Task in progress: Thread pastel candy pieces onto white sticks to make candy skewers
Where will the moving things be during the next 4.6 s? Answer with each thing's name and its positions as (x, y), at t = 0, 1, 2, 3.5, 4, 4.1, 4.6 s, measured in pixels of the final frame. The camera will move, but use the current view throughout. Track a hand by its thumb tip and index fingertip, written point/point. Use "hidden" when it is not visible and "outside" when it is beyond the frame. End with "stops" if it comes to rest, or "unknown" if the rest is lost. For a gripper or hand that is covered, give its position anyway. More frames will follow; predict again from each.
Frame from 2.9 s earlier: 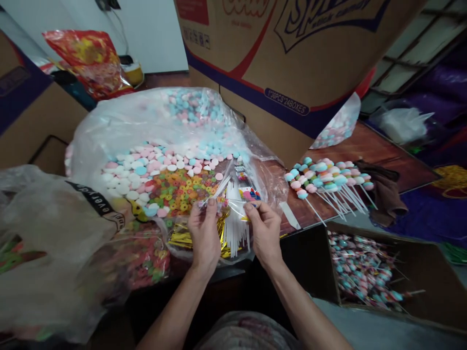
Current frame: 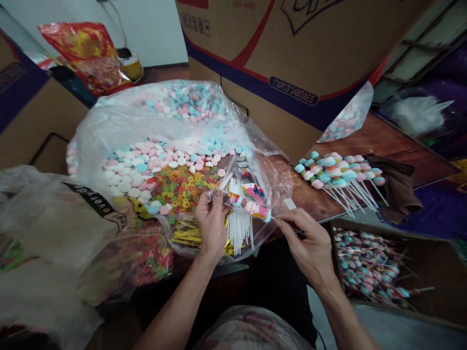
clear printed candy wrapper: (237, 201) (221, 198) (161, 204) (216, 196) (218, 194) (219, 194) (226, 196)
pastel candy skewer: (252, 208) (220, 197) (162, 204) (216, 197) (217, 195) (219, 195) (226, 197)
gold twist tie: hidden hidden (205, 224) (212, 214) (213, 212) (214, 216) (222, 217)
left hand: (220, 189)/(220, 195) (235, 201)/(237, 203) (181, 213)/(181, 221) (212, 214)/(211, 218) (211, 210)/(212, 220) (210, 209)/(209, 223) (219, 215)/(222, 215)
right hand: (280, 220)/(276, 222) (244, 229)/(244, 237) (211, 227)/(214, 241) (217, 216)/(214, 218) (215, 214)/(221, 219) (216, 215)/(221, 218) (224, 215)/(227, 219)

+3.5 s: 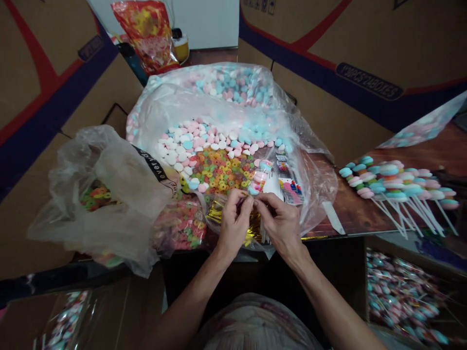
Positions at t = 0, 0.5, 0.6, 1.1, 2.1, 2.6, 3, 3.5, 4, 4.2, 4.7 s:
clear printed candy wrapper: (259, 181) (262, 179) (264, 179) (270, 183) (275, 176) (303, 179) (426, 246) hidden hidden hidden hidden
pastel candy skewer: (259, 182) (261, 180) (263, 180) (269, 184) (275, 177) (304, 180) (425, 246) hidden hidden hidden hidden
gold twist tie: (252, 197) (254, 196) (255, 199) (262, 203) (267, 201) (312, 209) (395, 253) hidden hidden hidden hidden
clear printed candy wrapper: hidden hidden hidden hidden hidden hidden hidden (287, 179) (288, 180) (288, 181) (276, 189)
left hand: (253, 198)/(251, 201) (253, 193)/(251, 203) (254, 192)/(249, 205) (261, 200)/(262, 201) (269, 191)/(269, 193) unknown
right hand: (257, 200)/(253, 202) (257, 198)/(260, 204) (258, 199)/(261, 203) (263, 201)/(267, 205) (276, 199)/(269, 201) (320, 203)/(310, 209) (381, 253)/(370, 251) (310, 211)/(302, 209) (294, 184)/(289, 186) (294, 188)/(293, 198) (293, 195)/(291, 208)

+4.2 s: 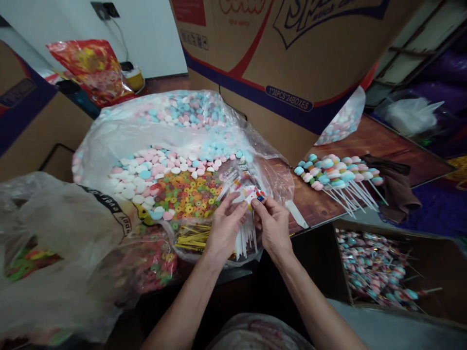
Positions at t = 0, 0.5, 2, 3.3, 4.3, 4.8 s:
clear printed candy wrapper: (247, 194) (236, 205) (251, 202) (229, 195) (230, 200) (236, 198)
pastel candy skewer: hidden (309, 178) (309, 178) (277, 196) (273, 206) (288, 191)
left hand: (249, 201)/(242, 194) (245, 201)/(243, 206) (239, 196)/(232, 195) (206, 189)/(209, 195) (209, 191)/(206, 196) (221, 188)/(217, 195)
right hand: (252, 199)/(255, 208) (251, 207)/(254, 219) (278, 196)/(285, 216) (312, 222)/(307, 223) (312, 225)/(306, 228) (307, 206)/(302, 210)

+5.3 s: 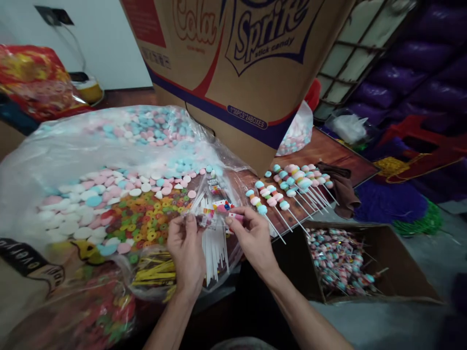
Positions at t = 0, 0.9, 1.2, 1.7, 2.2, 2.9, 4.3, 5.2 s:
clear printed candy wrapper: (212, 214) (210, 219) (206, 215) (205, 222) (207, 225) (198, 229) (125, 250) (155, 228)
pastel candy skewer: (273, 197) (274, 199) (252, 221) (231, 232) (222, 232) (196, 232) (119, 257) (151, 232)
left hand: (194, 213)/(193, 217) (189, 210)/(189, 216) (181, 208)/(182, 214) (179, 213)/(181, 220) (181, 216)/(182, 222) (195, 216)/(202, 222) (137, 264)/(140, 266) (157, 245)/(159, 250)
right hand: (228, 217)/(228, 214) (285, 213)/(282, 214) (283, 238)/(280, 238) (273, 244)/(267, 245) (257, 242)/(254, 249) (222, 252)/(215, 255) (205, 244)/(199, 240) (211, 225)/(215, 235)

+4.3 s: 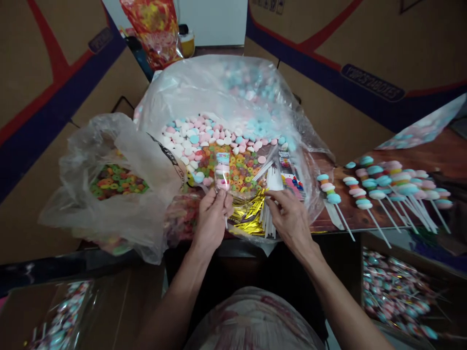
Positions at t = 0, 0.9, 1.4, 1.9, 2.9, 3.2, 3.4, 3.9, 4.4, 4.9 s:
clear printed candy wrapper: (223, 174) (240, 168) (247, 166) (265, 166) (286, 176) (286, 177) (278, 171) (302, 169) (305, 169) (300, 165)
pastel candy skewer: (223, 176) (240, 169) (247, 167) (264, 168) (286, 177) (285, 178) (278, 172) (302, 170) (305, 170) (299, 167)
gold twist tie: hidden (270, 191) (270, 183) (266, 188) (274, 193) (274, 193) (274, 194) (297, 192) (300, 190) (297, 187)
left hand: (232, 187)/(227, 192) (242, 181)/(237, 187) (247, 179)/(240, 182) (263, 178)/(257, 184) (277, 186)/(271, 194) (279, 193)/(273, 193) (278, 190)/(271, 193) (303, 190)/(296, 190) (310, 188)/(300, 188) (306, 186)/(295, 182)
right hand: (270, 199)/(263, 194) (279, 186)/(279, 196) (285, 184)/(283, 191) (274, 186)/(271, 193) (276, 193)/(276, 196) (278, 194)/(281, 200) (285, 195)/(279, 198) (301, 196)/(294, 200) (305, 198)/(295, 198) (302, 192)/(295, 193)

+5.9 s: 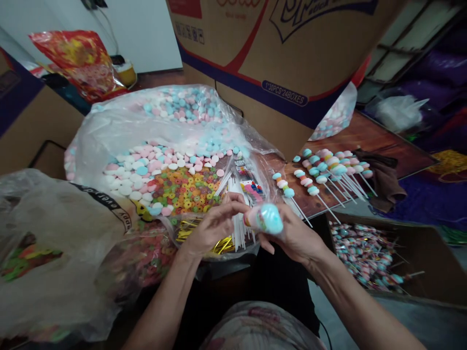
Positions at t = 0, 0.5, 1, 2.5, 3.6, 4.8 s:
clear printed candy wrapper: (263, 219) (247, 196) (248, 204) hidden hidden hidden
pastel candy skewer: (263, 219) (247, 195) (248, 204) hidden hidden hidden
gold twist tie: (249, 220) (245, 208) (257, 234) hidden hidden hidden
clear printed candy wrapper: hidden hidden hidden (247, 188) (243, 195) (258, 197)
right hand: (249, 215)/(257, 225) (258, 209)/(254, 217) (254, 227)/(255, 224) (246, 190)/(246, 192) (266, 190)/(270, 207) (289, 170)/(286, 175)

